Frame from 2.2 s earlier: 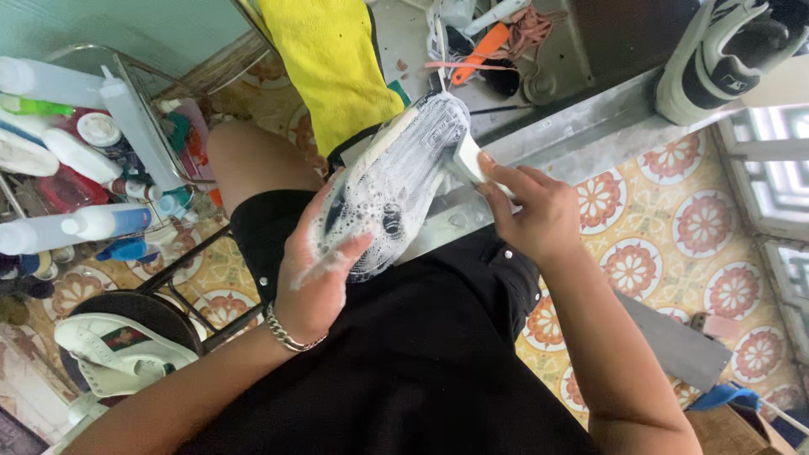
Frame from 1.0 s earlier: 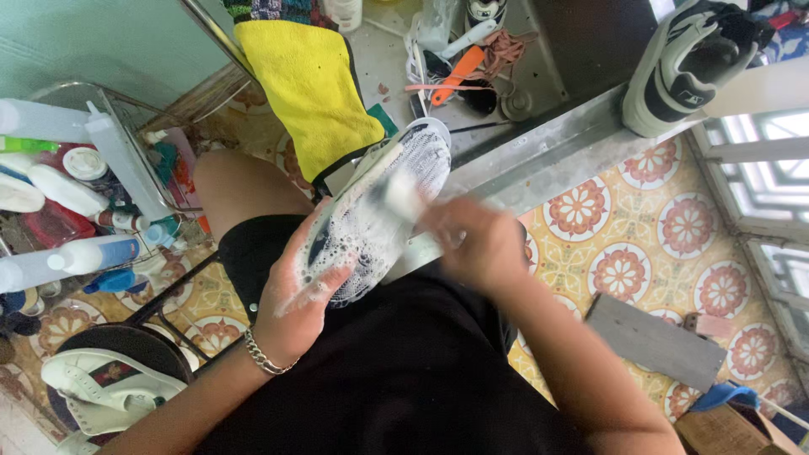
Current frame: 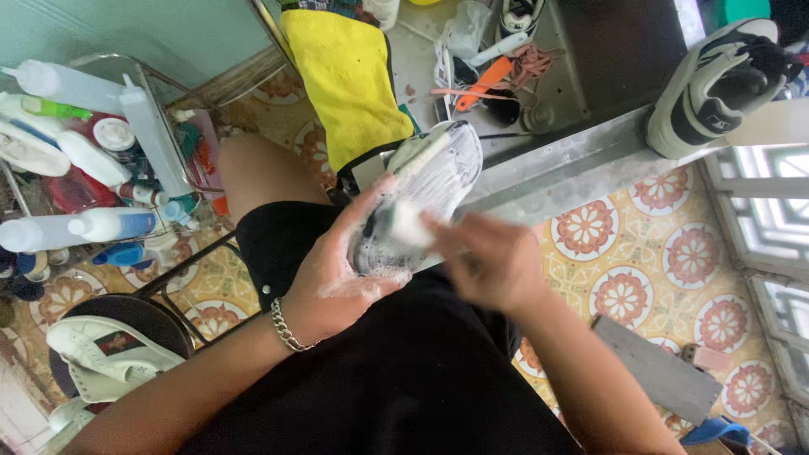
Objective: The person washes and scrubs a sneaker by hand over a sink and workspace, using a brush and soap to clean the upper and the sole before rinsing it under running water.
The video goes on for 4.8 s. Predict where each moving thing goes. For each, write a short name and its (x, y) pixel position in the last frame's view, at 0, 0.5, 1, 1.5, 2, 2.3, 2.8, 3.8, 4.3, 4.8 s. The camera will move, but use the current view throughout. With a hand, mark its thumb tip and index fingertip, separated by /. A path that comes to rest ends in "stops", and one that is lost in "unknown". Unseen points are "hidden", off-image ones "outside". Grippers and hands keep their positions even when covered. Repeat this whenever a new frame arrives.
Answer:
white scrub brush: (410, 225) (409, 196) (453, 191) (429, 193) (479, 143) (463, 161) (462, 161) (475, 183) stops
left hand: (405, 283)/(390, 180) (405, 273)/(380, 175) (383, 264)/(375, 176) (386, 246)/(374, 179) (385, 259)/(372, 187) (388, 263)/(378, 189) (396, 264)/(387, 189) (402, 258)/(390, 186) (396, 260)/(383, 186) (404, 255)/(393, 180)
right hand: (437, 242)/(429, 214) (435, 223)/(430, 198) (472, 213)/(464, 208) (454, 224)/(451, 206) (487, 174)/(487, 155) (480, 183)/(481, 167) (481, 197)/(476, 183) (494, 206)/(495, 183) (489, 222)/(486, 216) (484, 216)/(487, 203)

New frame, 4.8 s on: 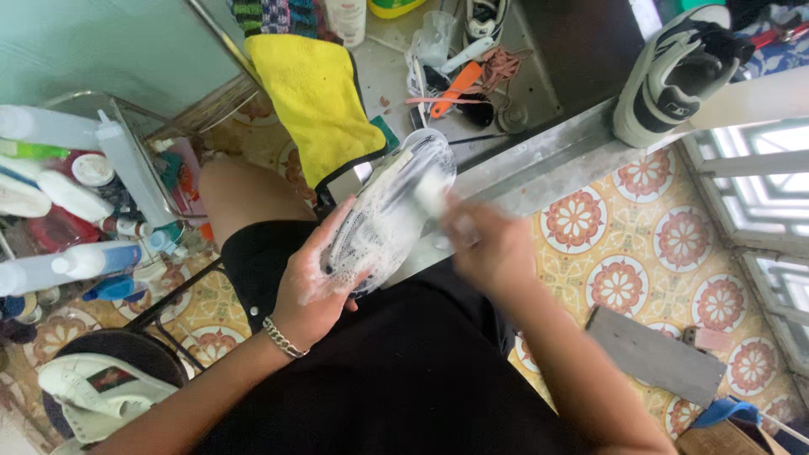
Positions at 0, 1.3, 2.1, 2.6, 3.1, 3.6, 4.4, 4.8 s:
white and denim-blue sneaker: (386, 215) (396, 213) (421, 123) (451, 77) (462, 84) (457, 88) (442, 82) (447, 69)
white scrub brush: (432, 196) (428, 179) (497, 66) (496, 16) (493, 25) (482, 19) (475, 18) (491, 13)
left hand: (371, 272)/(352, 200) (391, 280)/(371, 192) (417, 114)/(420, 72) outside outside outside (420, 2)/(423, 18) (428, 15)/(432, 13)
right hand: (449, 224)/(450, 211) (441, 215)/(434, 195) (464, 132)/(468, 91) (460, 47)/(462, 45) (467, 46)/(468, 53) (456, 45)/(460, 52) (452, 27)/(448, 44) (467, 15)/(460, 32)

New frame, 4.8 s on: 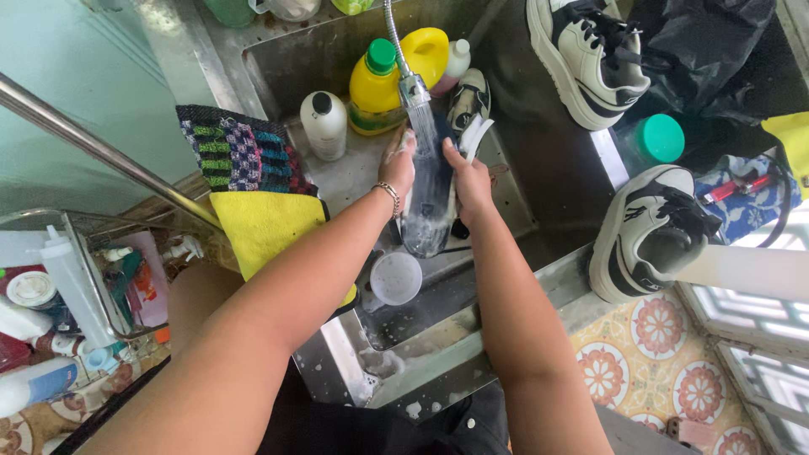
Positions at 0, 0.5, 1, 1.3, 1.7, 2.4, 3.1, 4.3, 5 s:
white and denim-blue sneaker: (427, 183) (444, 151) (436, 167) (436, 166) (432, 169) (431, 167) (446, 148) (443, 150) (457, 135)
white scrub brush: (473, 138) (503, 134) (486, 133) (487, 130) (478, 134) (476, 134) (500, 125) (483, 132) (499, 108)
left hand: (408, 130)/(413, 121) (424, 133)/(425, 154) (407, 150)/(429, 165) (414, 163)/(440, 171) (412, 158)/(438, 168) (403, 161)/(413, 173) (411, 148)/(429, 160) (434, 153)/(427, 146) (414, 146)/(416, 155)
right hand: (448, 142)/(441, 149) (475, 129)/(468, 133) (464, 129)/(454, 138) (457, 136)/(451, 140) (451, 138)/(446, 145) (438, 150)/(443, 147) (453, 137)/(466, 132) (460, 130)/(452, 143) (439, 143)/(491, 120)

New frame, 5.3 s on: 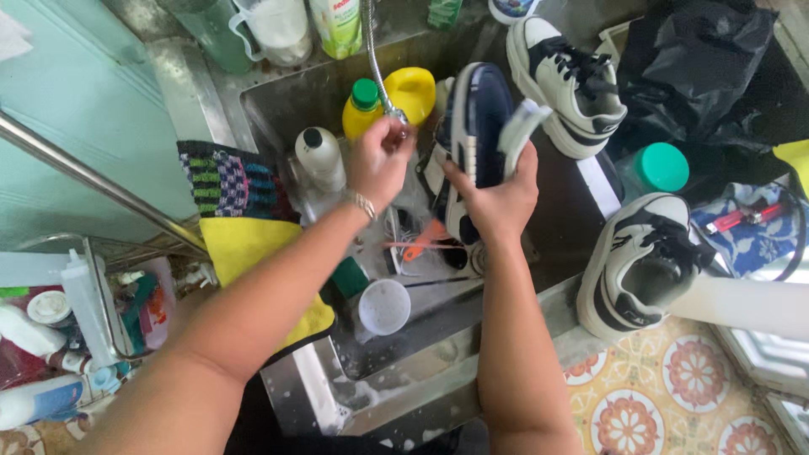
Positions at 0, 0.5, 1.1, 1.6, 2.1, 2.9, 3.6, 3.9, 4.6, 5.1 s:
white and denim-blue sneaker: (470, 149) (506, 152) (486, 172) (354, 279) (349, 396) (338, 425) (348, 404) (343, 414) (355, 408) (518, 429)
white scrub brush: (520, 131) hidden hidden hidden (441, 296) (445, 389) (450, 402) (446, 402) (443, 404) outside
black insole with MLB lettering: hidden hidden hidden hidden (364, 409) outside (380, 454) outside (369, 309) (384, 273)
left hand: (414, 135)/(409, 138) (404, 33)/(401, 21) (437, 72)/(436, 73) (334, 339)/(326, 289) (299, 373)/(305, 342) outside/(368, 444) (377, 424)/(375, 414) outside/(376, 445) (361, 265)/(355, 247) (390, 273)/(394, 257)
right hand: (449, 165)/(506, 133) (550, 164)/(519, 140) (502, 171)/(456, 160) (401, 249)/(366, 242) (402, 323)/(390, 313) (396, 412)/(398, 414) (402, 417)/(397, 415) (397, 413)/(397, 415) (398, 422)/(399, 411) outside

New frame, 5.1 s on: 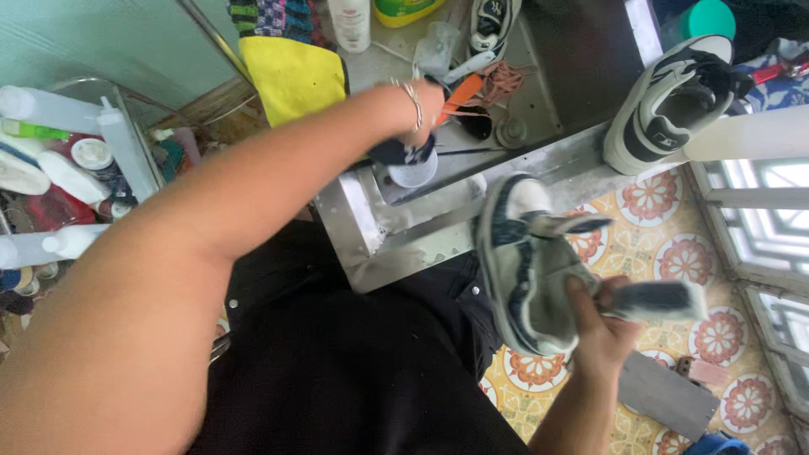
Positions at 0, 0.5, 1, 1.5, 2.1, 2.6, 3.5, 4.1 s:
white and denim-blue sneaker: (531, 265) (541, 255) (544, 248) (536, 239) (498, 221) (346, 122) (354, 127) (470, 165)
white scrub brush: (655, 301) (656, 300) (664, 300) (657, 294) (628, 261) (452, 111) (436, 158) hidden
black insole with MLB lettering: (407, 139) (397, 164) (402, 187) (398, 145) (392, 63) hidden hidden (404, 97)
left hand: (413, 136)/(417, 125) (433, 156)/(435, 154) (417, 158)/(419, 162) (431, 161)/(431, 160) (395, 85)/(373, 32) (301, 115)/(351, 118) (320, 122)/(355, 127) (491, 155)/(470, 149)
right hand: (575, 287)/(599, 301) (579, 280)/(608, 296) (585, 276)/(611, 289) (576, 269)/(600, 289) (541, 245)/(567, 266) (455, 136)/(466, 130) (456, 176)/(437, 146) (486, 218)/(496, 212)

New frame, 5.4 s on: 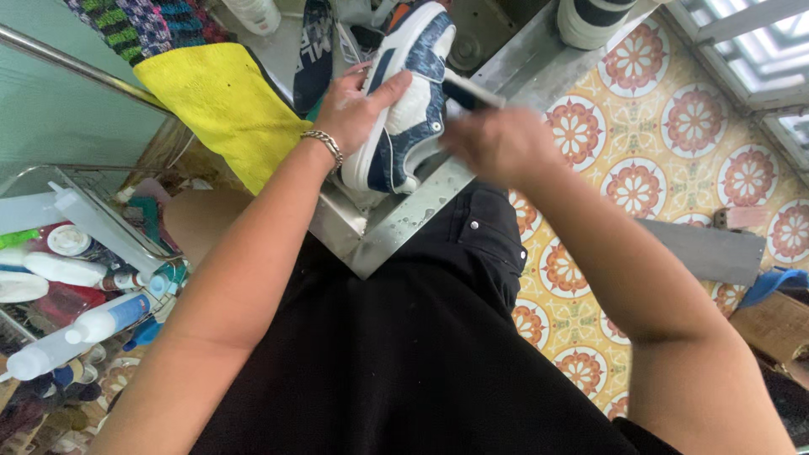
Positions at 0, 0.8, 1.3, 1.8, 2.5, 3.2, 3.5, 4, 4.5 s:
white and denim-blue sneaker: (404, 101) (399, 98) stops
white scrub brush: hidden hidden (439, 133) (408, 147) (409, 148) (423, 140) (420, 144) (414, 145) (431, 134)
left hand: (405, 79)/(399, 80) (399, 70)/(397, 74) (398, 73)/(398, 79) (381, 61)/(391, 83) (380, 62)/(389, 81) (390, 71)/(393, 75) (397, 72)/(384, 73) (396, 69)/(394, 72) (397, 75)/(393, 79)
right hand: (438, 150)/(434, 138) (428, 158)/(416, 151) (450, 143)/(444, 130) (429, 164)/(421, 151) (436, 155)/(427, 146) (431, 142)/(429, 125) (428, 142)/(426, 132) (426, 153)/(418, 146) (446, 150)/(440, 133)

